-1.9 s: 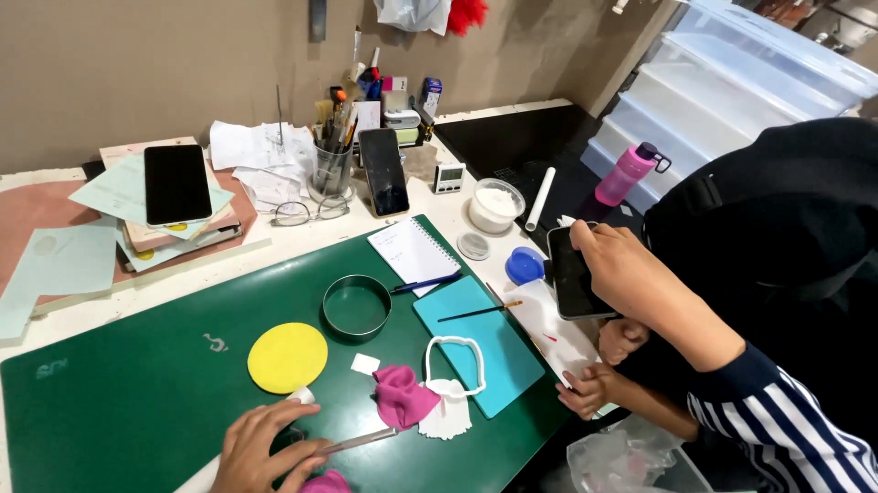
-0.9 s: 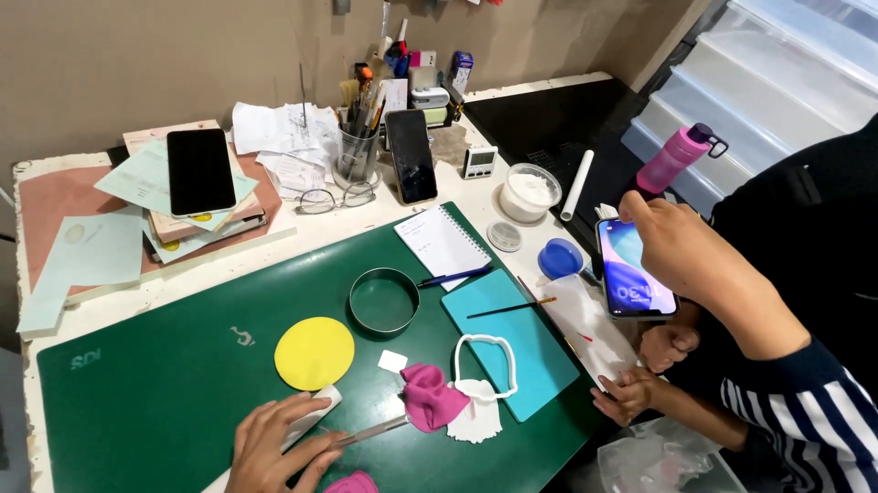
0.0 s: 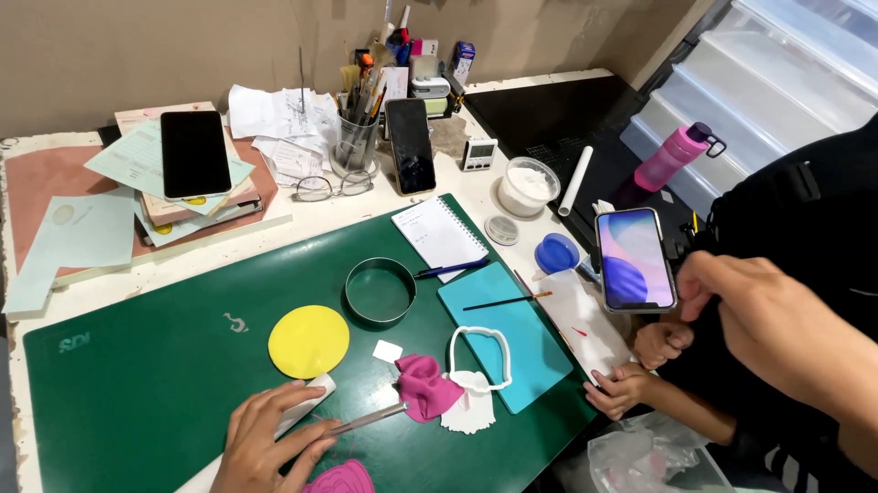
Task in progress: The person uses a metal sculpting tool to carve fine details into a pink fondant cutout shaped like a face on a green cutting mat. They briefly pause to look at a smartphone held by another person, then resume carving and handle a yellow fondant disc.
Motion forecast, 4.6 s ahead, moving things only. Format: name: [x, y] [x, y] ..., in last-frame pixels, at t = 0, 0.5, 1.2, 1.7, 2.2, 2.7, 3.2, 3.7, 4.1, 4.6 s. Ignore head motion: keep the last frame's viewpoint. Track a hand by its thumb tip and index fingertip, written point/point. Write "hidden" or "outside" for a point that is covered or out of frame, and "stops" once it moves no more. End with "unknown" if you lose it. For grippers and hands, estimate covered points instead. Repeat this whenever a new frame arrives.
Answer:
metal sculpting knife: [359, 422] [358, 418] [360, 415] [357, 410] [358, 408] stops
right hand: [751, 304]/[693, 304] [792, 296]/[731, 283] [666, 223]/[653, 182] [685, 208]/[655, 167] [716, 205]/[675, 160] [675, 214]/[645, 196] [686, 228]/[645, 198] [698, 225]/[655, 182] stops

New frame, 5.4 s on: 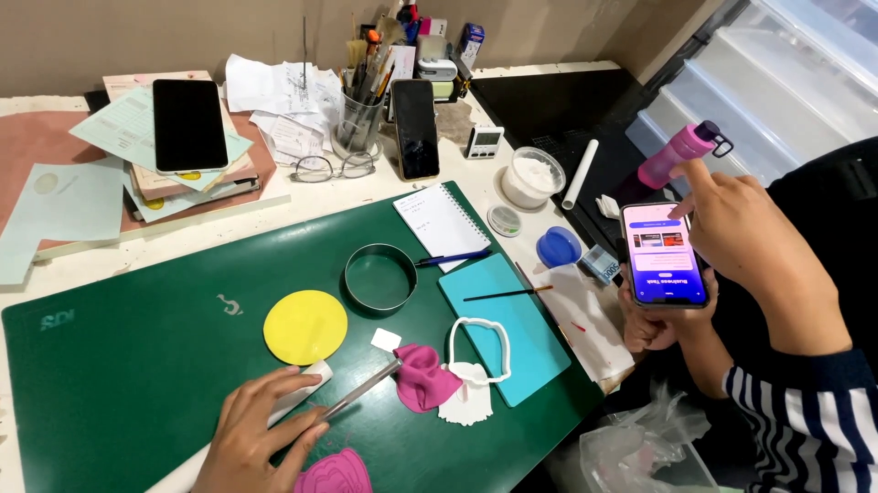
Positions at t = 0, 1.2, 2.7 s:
right hand: [714, 221]/[671, 179] [717, 215]/[679, 182] outside

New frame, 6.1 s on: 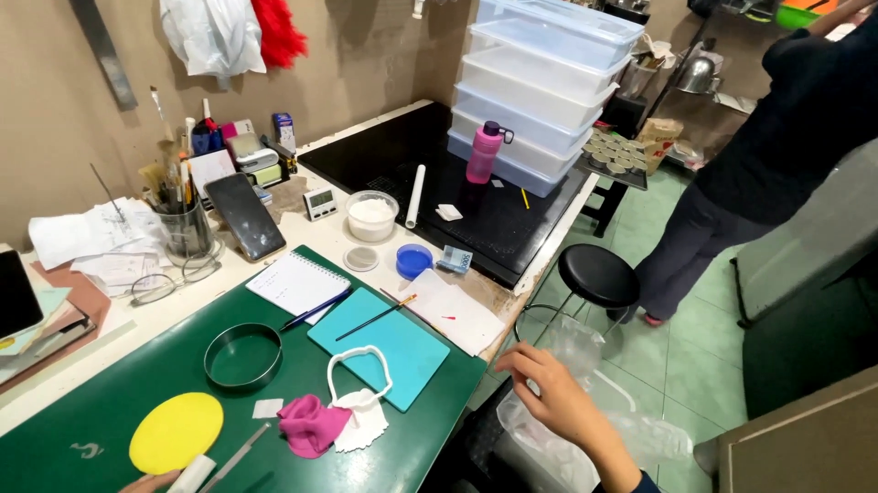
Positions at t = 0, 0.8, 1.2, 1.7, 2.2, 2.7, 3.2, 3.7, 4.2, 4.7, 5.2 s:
metal sculpting knife: hidden outside outside outside outside [287, 479] outside outside stops
white rolling pin: [188, 479] [188, 479] [188, 479] [188, 479] [188, 479] [188, 479] outside outside outside outside outside
crumpled pink fondant lump: [311, 426] [311, 426] [311, 426] [311, 426] [311, 426] [311, 426] [311, 426] [307, 426] outside outside outside
right hand: [516, 375]/[496, 376] [266, 485]/[249, 479] [327, 484]/[338, 471] outside outside [344, 477]/[340, 481] [347, 483]/[363, 473] [322, 427]/[306, 432] outside outside outside

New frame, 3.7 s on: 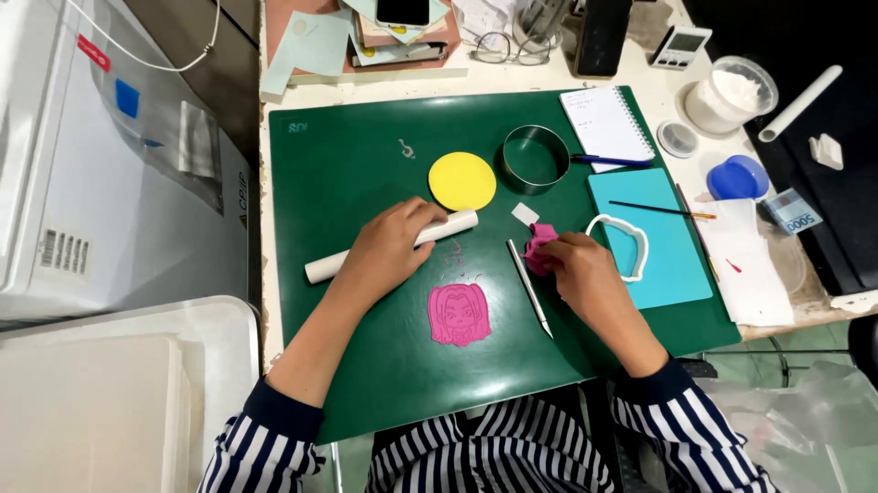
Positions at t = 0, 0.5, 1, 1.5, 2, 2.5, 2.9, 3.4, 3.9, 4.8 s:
white rolling pin: [392, 246] [360, 218] stops
crumpled pink fondant lump: [543, 249] [445, 252] [474, 269] [460, 257] [453, 271] [480, 255] [544, 238] [665, 265] stops
yellow fondant disc: [462, 182] [462, 182] [462, 182] [462, 182] [462, 182] [462, 182] [462, 182] [463, 182] [540, 279] [530, 347]
left hand: [426, 247]/[442, 220] [386, 210]/[395, 186] [383, 203]/[389, 181] [395, 200]/[400, 176] [399, 202]/[405, 175] [415, 212]/[435, 186] [438, 225]/[451, 175] [466, 218]/[467, 146] [528, 327]/[552, 245] [527, 420]/[508, 288]
right hand: [554, 260]/[539, 253] [454, 257]/[445, 257] [487, 267]/[478, 277] [472, 255]/[463, 269] [468, 262]/[460, 279] [496, 254]/[480, 264] [564, 244]/[540, 242] [673, 271]/[669, 248] [622, 297]/[558, 239] [593, 312]/[525, 280]

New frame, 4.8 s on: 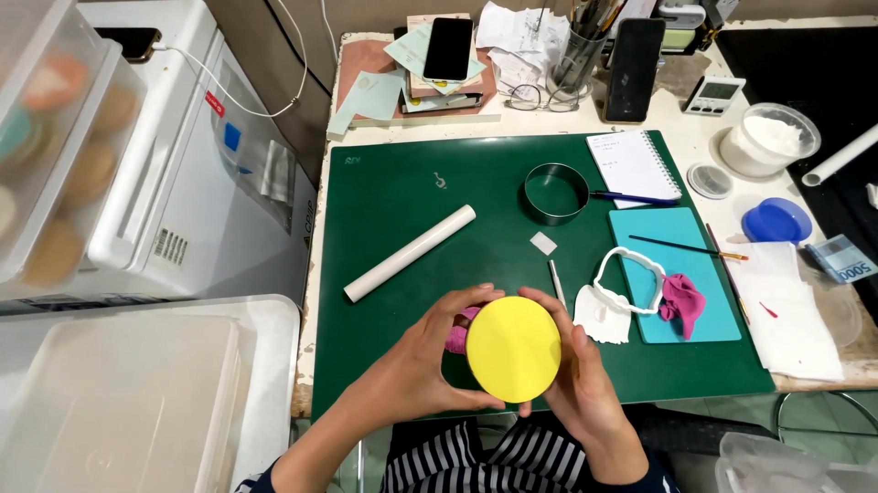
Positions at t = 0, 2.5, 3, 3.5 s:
yellow fondant disc: [513, 348] [554, 347] [538, 347] [553, 349]
right hand: [575, 324]/[523, 295] [545, 389]/[586, 317] [545, 404]/[608, 317] [586, 404]/[645, 314]

